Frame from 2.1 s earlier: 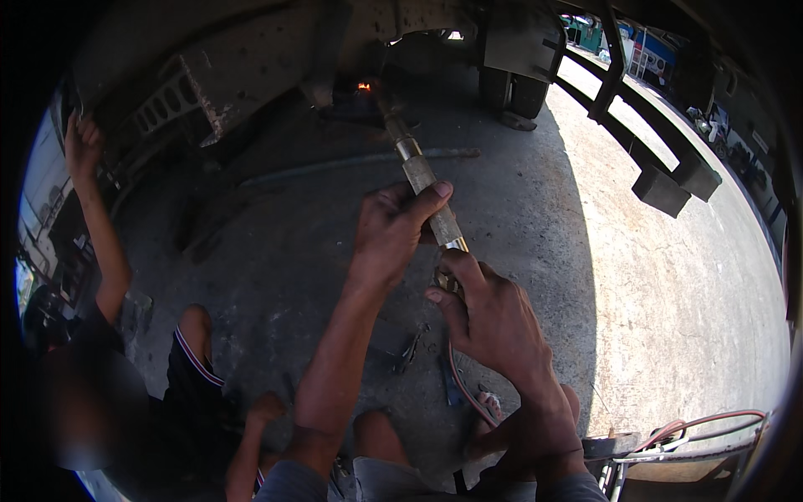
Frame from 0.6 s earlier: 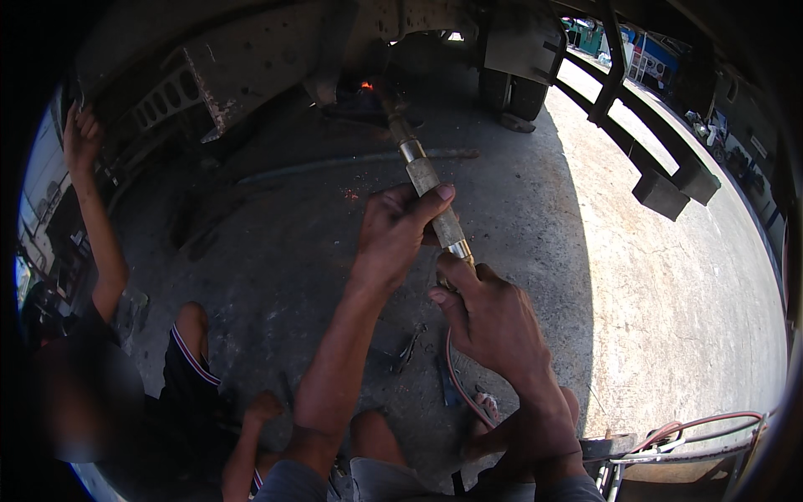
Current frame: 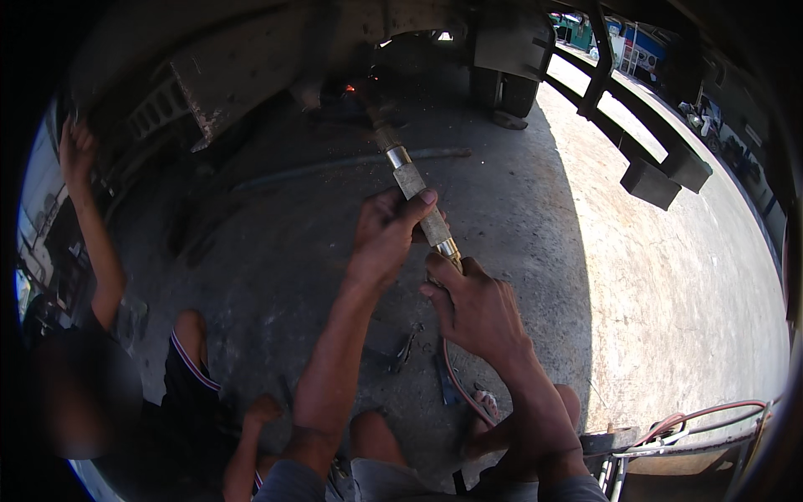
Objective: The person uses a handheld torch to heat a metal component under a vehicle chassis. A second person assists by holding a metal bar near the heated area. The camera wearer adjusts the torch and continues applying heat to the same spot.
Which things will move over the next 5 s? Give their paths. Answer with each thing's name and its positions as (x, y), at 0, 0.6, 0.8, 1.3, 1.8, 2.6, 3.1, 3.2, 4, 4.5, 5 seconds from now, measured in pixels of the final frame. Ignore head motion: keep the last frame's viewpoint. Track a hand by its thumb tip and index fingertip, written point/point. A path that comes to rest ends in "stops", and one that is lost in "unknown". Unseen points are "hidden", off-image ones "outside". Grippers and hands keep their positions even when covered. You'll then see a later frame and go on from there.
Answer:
brass gas torch with hose: (410, 182) (416, 181) (417, 179) (421, 179) (424, 179) stops
left hand: (433, 191)/(434, 204) (438, 188)/(438, 200) (441, 188)/(440, 198) (444, 186)/(444, 197) (450, 188)/(450, 198) (455, 188)/(455, 198) (455, 187)/(454, 198) (456, 186)/(455, 197) (452, 187)/(454, 195) (453, 189)/(456, 173) (452, 187)/(455, 192)
right hand: (430, 292)/(435, 266) (438, 287)/(445, 263) (442, 285)/(450, 258) (446, 281)/(454, 254) (450, 282)/(462, 256) stops

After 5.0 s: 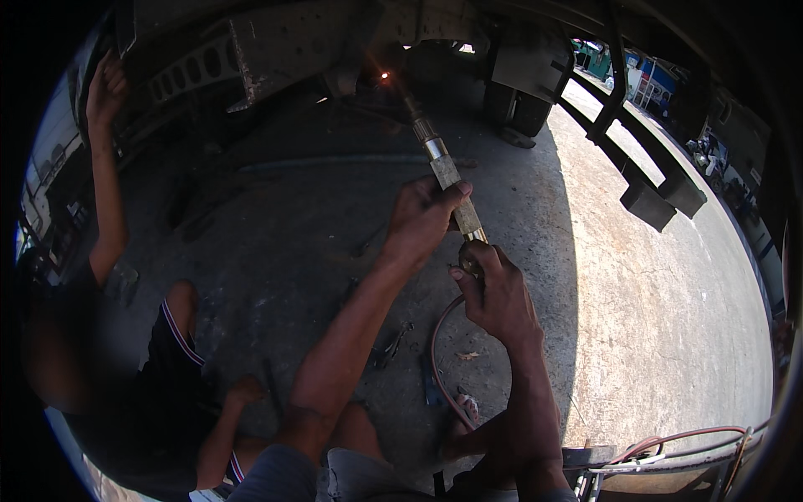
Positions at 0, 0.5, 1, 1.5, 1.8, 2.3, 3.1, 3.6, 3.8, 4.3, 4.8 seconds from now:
brass gas torch with hose: (445, 172) (444, 172) (446, 173) (446, 173) (446, 172) (444, 173) (512, 167) (458, 168) stops
left hand: (467, 185)/(469, 190) (466, 184)/(467, 192) (470, 183)/(467, 194) (469, 185)/(466, 194) (469, 186)/(465, 194) (467, 186)/(464, 195) (310, 431)/(307, 426) (341, 470)/(336, 466) (343, 486)/(340, 486) (335, 491)/(333, 494) (345, 454)/(334, 453)
right hand: (457, 273)/(469, 251) (455, 272)/(465, 249) (457, 272)/(466, 251) (457, 273)/(465, 251) (457, 272)/(467, 249) (457, 273)/(468, 251) (513, 263)/(523, 242) (491, 245)/(497, 231) (490, 239)/(494, 229) (490, 242)/(488, 229) (487, 242)/(485, 230)

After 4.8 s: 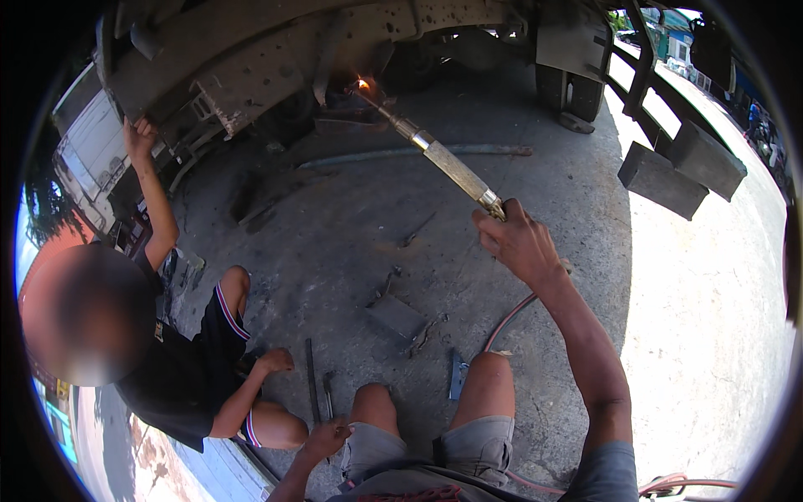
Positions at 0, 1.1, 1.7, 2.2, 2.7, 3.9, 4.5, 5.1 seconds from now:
brass gas torch with hose: (442, 158) (452, 160) (456, 155) (456, 155) (458, 155) stops
left hand: (352, 431)/(345, 429) (396, 468)/(367, 440) stops
right hand: (486, 232)/(479, 219) (481, 237)/(488, 220) (484, 233)/(491, 213) (483, 232)/(490, 213) (485, 231)/(492, 213) (495, 225)/(494, 206) stops

